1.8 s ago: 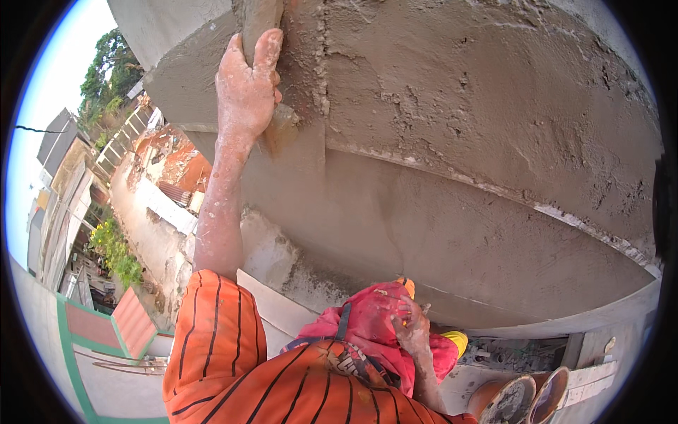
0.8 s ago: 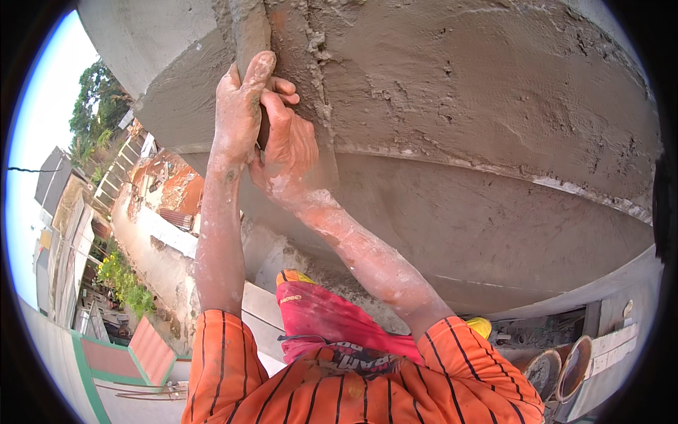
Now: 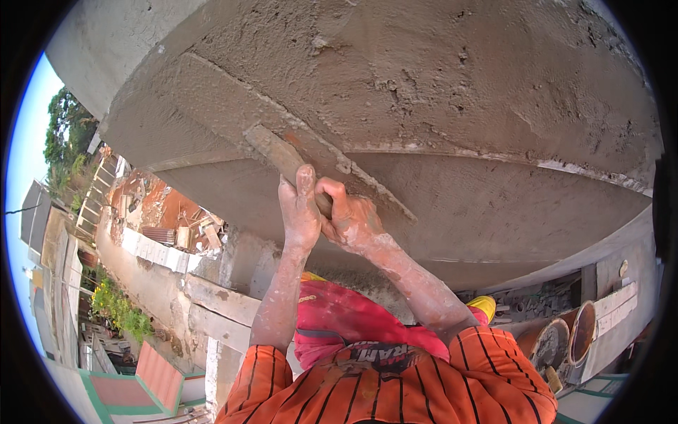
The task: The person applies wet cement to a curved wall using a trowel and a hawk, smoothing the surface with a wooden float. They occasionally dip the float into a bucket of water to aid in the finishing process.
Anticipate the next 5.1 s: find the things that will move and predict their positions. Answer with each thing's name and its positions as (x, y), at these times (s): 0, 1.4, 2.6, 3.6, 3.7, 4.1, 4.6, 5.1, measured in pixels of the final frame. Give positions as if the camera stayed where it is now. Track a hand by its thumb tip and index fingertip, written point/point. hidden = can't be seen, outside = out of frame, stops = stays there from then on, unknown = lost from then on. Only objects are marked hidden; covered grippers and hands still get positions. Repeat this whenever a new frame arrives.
cement-covered wooden float: (284, 152) (281, 89) (286, 116) (318, 204) (321, 186) (349, 176) (320, 124) (327, 78)
left hand: (280, 149)/(298, 153) (304, 115)/(277, 119) (315, 150)/(285, 145) (337, 276)/(335, 260) (317, 267)/(314, 249) (261, 250)/(257, 243) (123, 57)/(121, 44) (137, 54)/(146, 45)
right hand: (309, 206)/(315, 171) (270, 181)/(302, 149) (277, 201)/(309, 168) (363, 252)/(354, 210) (367, 239)/(352, 195) (382, 230)/(382, 197) (334, 195)/(359, 153) (318, 162)/(365, 114)

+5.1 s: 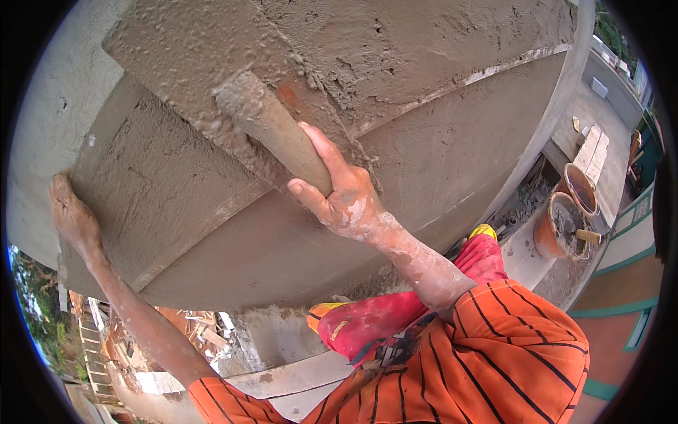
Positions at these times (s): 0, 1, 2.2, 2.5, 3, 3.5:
cement-covered wooden float: (260, 106) (293, 30) (335, 27) (291, 90) (315, 50) (312, 68)
left hand: (61, 179)/(65, 170) (58, 189)/(63, 184) (57, 181)/(62, 180) (57, 175)/(58, 173) (58, 180)/(54, 176) (59, 174)/(54, 170)
right hand: (289, 187)/(309, 119) (273, 68)/(322, 28) (311, 41)/(351, 25) (321, 178)/(338, 103) (301, 106)/(357, 34) (312, 133)/(360, 55)

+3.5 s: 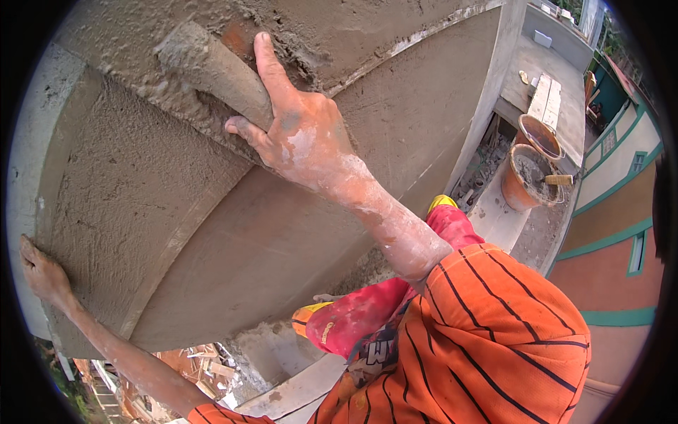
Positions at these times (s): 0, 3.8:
cement-covered wooden float: (225, 74) outside
right hand: (238, 141)/(272, 47) outside

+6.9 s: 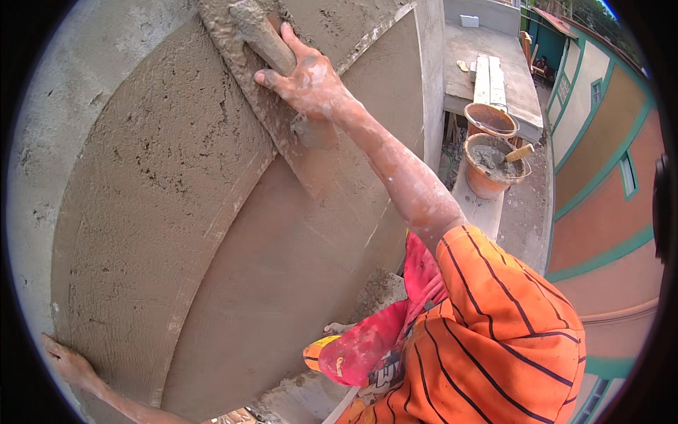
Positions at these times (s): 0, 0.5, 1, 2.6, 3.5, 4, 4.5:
cement-covered wooden float: (281, 69) (284, 37) (296, 25) (272, 118) (367, 8) (368, 17) (400, 146)
right hand: (265, 86)/(298, 33) (244, 31)/outside outside (310, 167)/(320, 123) outside outside (394, 137)/(399, 145)

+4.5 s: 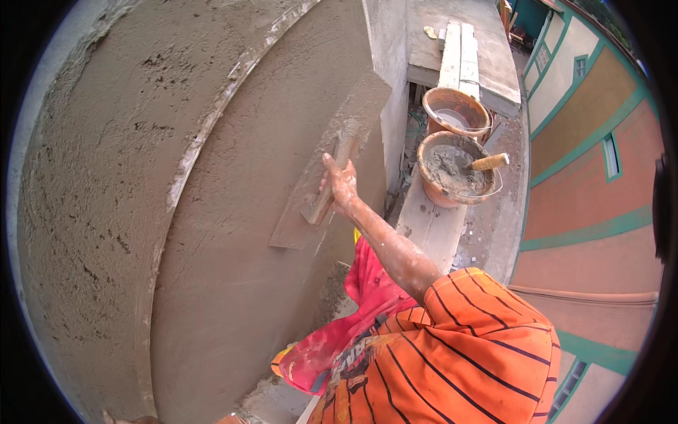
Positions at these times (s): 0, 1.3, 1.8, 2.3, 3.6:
cement-covered wooden float: (333, 164) (325, 245) (322, 246) (326, 265) (364, 90)
right hand: (323, 155)/(333, 160) (463, 123)/(462, 126) outside (460, 105)/(454, 107) (347, 130)/(361, 111)

